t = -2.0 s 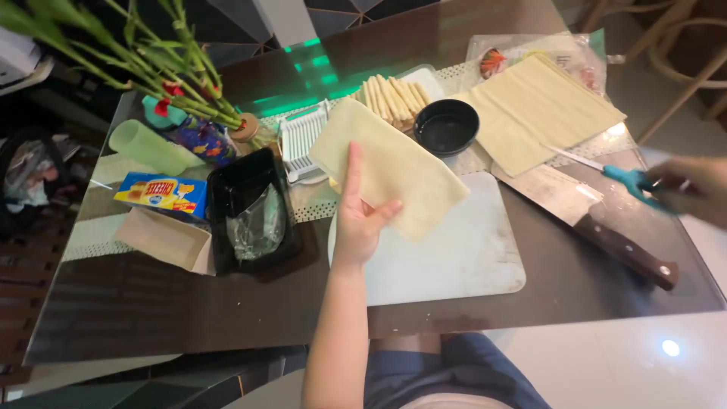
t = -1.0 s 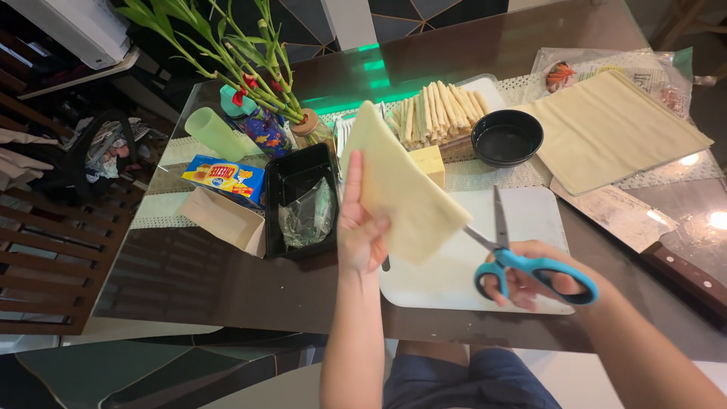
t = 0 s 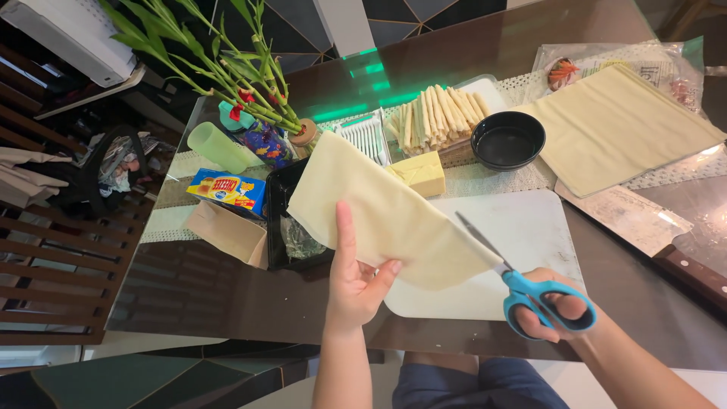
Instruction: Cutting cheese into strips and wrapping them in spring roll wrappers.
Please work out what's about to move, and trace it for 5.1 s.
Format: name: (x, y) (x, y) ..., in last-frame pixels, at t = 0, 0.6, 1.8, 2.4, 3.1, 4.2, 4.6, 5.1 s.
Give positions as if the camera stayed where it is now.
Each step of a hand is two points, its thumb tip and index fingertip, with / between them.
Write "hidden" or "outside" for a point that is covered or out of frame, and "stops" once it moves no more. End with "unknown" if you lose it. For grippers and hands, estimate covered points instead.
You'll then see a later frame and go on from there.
blue-handled scissors: (511, 277) (525, 280) (529, 269) (531, 270) (528, 269) (521, 213) (560, 217) (560, 217)
pale spring roll wrapper: (389, 214) (414, 223) (458, 249) (469, 246) (477, 266) (448, 233) (464, 206) (474, 252)
left hand: (395, 264)/(341, 202) (417, 274)/(381, 214) (460, 305)/(441, 242) (453, 267)/(451, 243) (463, 284)/(436, 227) (433, 264)/(426, 189) (436, 220)/(397, 179) (426, 218)/(443, 226)
right hand: (587, 301)/(534, 325) (604, 293)/(536, 331) (610, 298)/(521, 310) (593, 310)/(531, 321) (590, 307)/(512, 294) (538, 210)/(548, 213) (487, 221)/(477, 217) (525, 222)/(495, 223)

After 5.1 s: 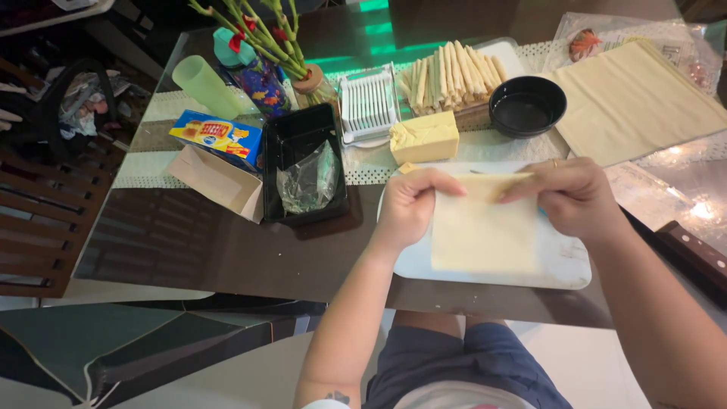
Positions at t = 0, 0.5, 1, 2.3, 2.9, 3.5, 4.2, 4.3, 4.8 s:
blue-handled scissors: (586, 192) (586, 192) hidden (528, 188) (548, 189) (530, 239) (506, 236) stops
pale spring roll wrapper: (485, 224) (469, 165) (470, 188) (459, 203) (424, 170) (406, 170) (428, 200) (427, 202) (442, 218)
left hand: (437, 185)/(456, 194) (433, 193)/(455, 159) (448, 205)/(460, 193) (447, 229)/(452, 210) (425, 198)/(429, 171) (412, 200)/(413, 175) (423, 229)/(420, 206) (424, 230)/(424, 194) (440, 245)/(443, 200)
right hand: (541, 197)/(511, 195) (524, 169)/(509, 159) (519, 206)/(507, 159) (542, 195)/(537, 178) (571, 209)/(563, 194) (607, 275)/(506, 257) (561, 266)/(488, 254) (544, 262)/(488, 258) (555, 254)/(498, 239)

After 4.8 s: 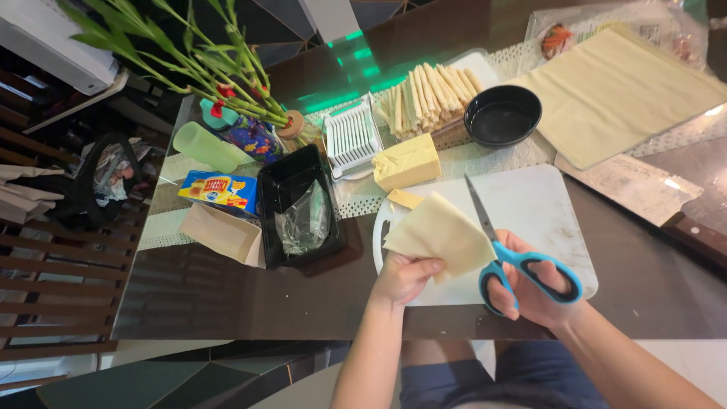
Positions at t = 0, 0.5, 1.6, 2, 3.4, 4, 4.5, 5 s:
blue-handled scissors: (500, 250) (497, 235) (606, 167) (529, 216) (541, 230) stops
pale spring roll wrapper: (441, 235) (441, 230) (489, 236) (527, 206) stops
left hand: (440, 265)/(437, 219) (438, 259)/(434, 211) (466, 263)/(477, 224) (476, 198)/(464, 148) (628, 113)/(628, 111) (628, 110)/(632, 104) (628, 113)/(633, 108) (637, 109)/(638, 88)
right hand: (552, 265)/(496, 252) (552, 252)/(529, 265) (639, 213)/(623, 212) (533, 246)/(536, 232) (645, 105)/(638, 103) (662, 106)/(647, 109) (654, 105)/(648, 110) (647, 114)/(639, 115)

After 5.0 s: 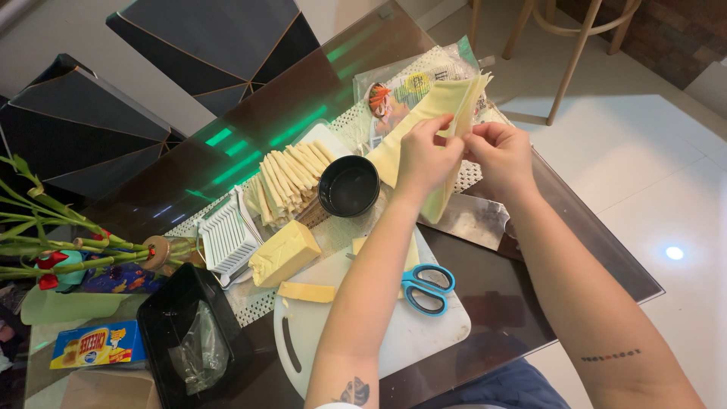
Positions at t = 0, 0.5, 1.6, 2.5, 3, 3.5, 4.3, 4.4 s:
blue-handled scissors: (407, 278) (407, 278) (407, 278) (407, 278) (407, 278) (407, 278) (421, 332) (407, 348)
pale spring roll wrapper: (426, 116) (397, 92) (394, 195) (322, 254) (354, 288) (360, 265) (262, 272) (257, 272)
stack of spring roll wrappers: (441, 136) (489, 123) (467, 179) stops
left hand: (457, 135)/(452, 115) (360, 63)/(358, 82) (338, 228)/(327, 192) (319, 276)/(311, 247) (355, 305)/(353, 286) (359, 304)/(356, 277) (279, 304)/(236, 279) (276, 306)/(232, 283)
right hand: (467, 133)/(464, 134) (536, 138)/(530, 142) (439, 183)/(429, 178) (427, 269)/(394, 262) (373, 276)/(358, 258) (392, 223)/(394, 222) (468, 361)/(419, 303) (481, 368)/(413, 327)

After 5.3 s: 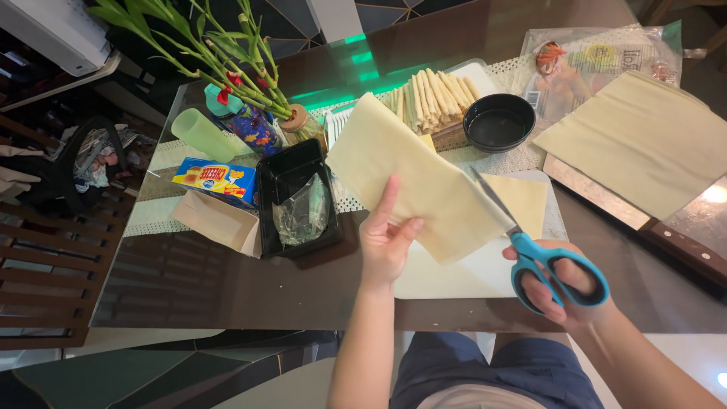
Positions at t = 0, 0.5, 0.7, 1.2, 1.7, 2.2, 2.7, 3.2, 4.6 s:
blue-handled scissors: (521, 241) (528, 231) (531, 230) (520, 230) (526, 227) (535, 220) (530, 204) stops
pale spring roll wrapper: (416, 178) (447, 199) (449, 197) (455, 211) (468, 224) (490, 237) (410, 215) (445, 206) (446, 217)
left hand: (420, 221)/(395, 178) (445, 240)/(430, 194) (448, 238)/(430, 190) (441, 230)/(420, 186) (457, 242)/(427, 187) (477, 263)/(457, 202) (410, 245)/(394, 194) (427, 222)/(405, 155) (422, 230)/(427, 212)
right hand: (578, 258)/(511, 256) (596, 258)/(517, 230) (597, 259)/(553, 251) (582, 259)/(538, 249) (589, 255)/(544, 259) (603, 251)/(545, 265) (542, 231)/(534, 192) (478, 214)/(462, 201) (467, 228)/(463, 191)

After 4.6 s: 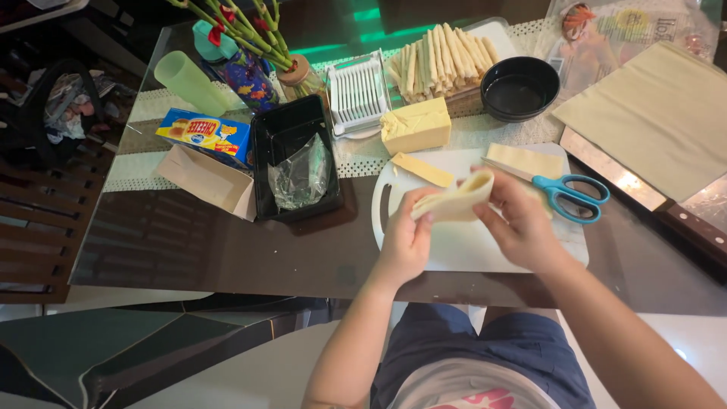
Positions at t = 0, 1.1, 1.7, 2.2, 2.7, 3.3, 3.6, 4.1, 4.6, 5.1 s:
blue-handled scissors: (545, 184) (550, 185) (540, 216) (528, 215) (531, 222) (531, 219) (534, 221) (680, 134) (637, 136) (645, 126)
pale spring roll wrapper: (523, 170) (523, 170) (523, 170) (523, 170) (523, 170) (523, 170) (523, 170) (523, 170) (523, 170) (546, 169)
pale spring roll wrapper: (457, 199) (450, 155) (420, 150) (451, 179) (458, 199) (465, 213) (473, 217) (499, 200) (512, 199) (517, 198)
left hand: (431, 211)/(437, 192) (443, 189)/(440, 149) (420, 184)/(404, 150) (443, 214)/(435, 176) (443, 228)/(443, 197) (462, 250)/(465, 219) (466, 251)/(463, 204) (467, 226)/(484, 176) (515, 192)/(482, 153) (509, 183)/(501, 152)
right hand: (477, 211)/(477, 172) (575, 201)/(559, 179) (614, 254)/(514, 228) (599, 249)/(504, 231) (581, 243)/(504, 214) (592, 238)/(537, 238) (589, 237)/(548, 252) (712, 177)/(692, 126) (657, 152)/(645, 139) (542, 181)/(540, 152)

